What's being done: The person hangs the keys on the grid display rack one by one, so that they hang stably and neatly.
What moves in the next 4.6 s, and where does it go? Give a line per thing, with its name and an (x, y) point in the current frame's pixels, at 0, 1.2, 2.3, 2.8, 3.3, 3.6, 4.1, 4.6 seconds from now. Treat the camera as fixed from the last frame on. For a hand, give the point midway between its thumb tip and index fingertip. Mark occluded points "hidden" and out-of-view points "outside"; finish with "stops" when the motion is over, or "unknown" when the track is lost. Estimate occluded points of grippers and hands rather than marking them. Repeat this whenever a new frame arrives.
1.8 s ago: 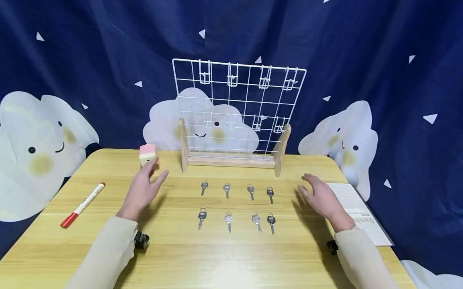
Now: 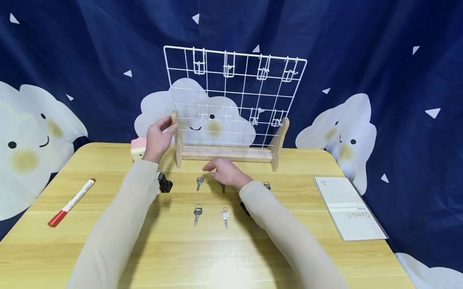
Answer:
silver key with ring: (199, 183) (199, 183) (203, 164) (206, 146) (204, 125) (202, 110) (200, 82) (200, 76)
right hand: (204, 173) (199, 176) (202, 156) (204, 138) (202, 114) (200, 97) (198, 69) (199, 63)

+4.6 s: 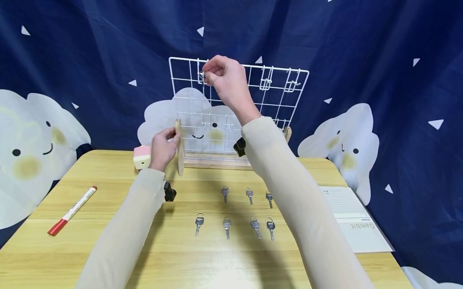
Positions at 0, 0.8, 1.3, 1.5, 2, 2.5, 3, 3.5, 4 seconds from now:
right hand: (203, 73) (207, 94) (224, 147) (226, 160) (228, 179) (224, 188) (224, 189) (226, 188) (226, 183)

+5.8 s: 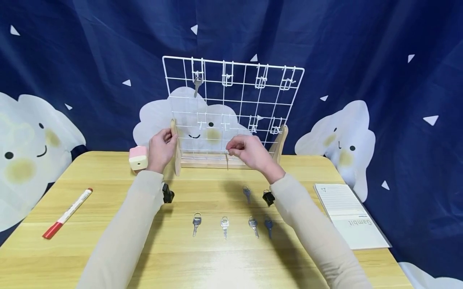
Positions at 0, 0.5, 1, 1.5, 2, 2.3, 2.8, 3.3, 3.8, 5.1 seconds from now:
silver key with ring: (227, 161) (229, 143) (229, 134) (226, 118) (229, 96) (229, 89) (230, 88) (226, 89) stops
right hand: (226, 151) (230, 134) (230, 122) (229, 106) (233, 83) (233, 74) (232, 75) (237, 89) (242, 139) (242, 187)

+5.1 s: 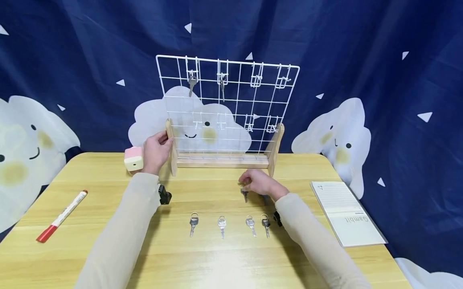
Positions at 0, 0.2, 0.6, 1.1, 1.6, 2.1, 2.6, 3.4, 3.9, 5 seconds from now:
silver key with ring: (245, 193) (245, 194) (244, 193) (245, 193) (244, 187) (245, 178) (245, 166) (249, 146) (251, 129) (261, 91)
right hand: (239, 186) (239, 188) (241, 188) (241, 187) (243, 179) (245, 171) (247, 160) (250, 137) (253, 117) (267, 76)

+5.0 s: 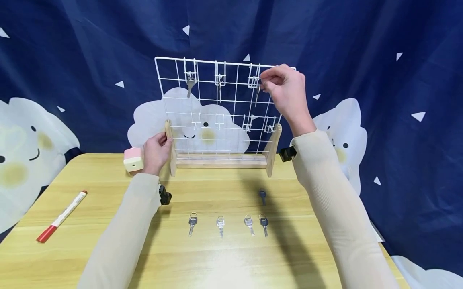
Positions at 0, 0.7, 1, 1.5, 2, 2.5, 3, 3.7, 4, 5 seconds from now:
silver key with ring: (263, 196) (263, 196) (263, 196) (263, 196) (263, 196) (263, 197) (262, 197) (261, 196) (260, 189) (262, 173)
right hand: (264, 78) (264, 84) (265, 108) (261, 162) (259, 185) (260, 192) (260, 193) (260, 188) (262, 181) (264, 166)

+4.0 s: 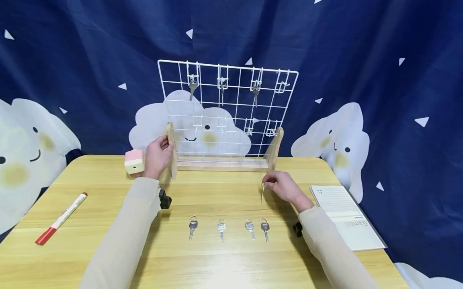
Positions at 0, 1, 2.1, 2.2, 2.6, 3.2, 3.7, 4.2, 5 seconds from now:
silver key with ring: (262, 193) (264, 177) (272, 144) (273, 141) (278, 124) (286, 98) (288, 97) (285, 95) (279, 94)
right hand: (263, 185) (266, 169) (273, 133) (274, 129) (281, 110) (291, 85) (292, 82) (291, 84) (276, 124)

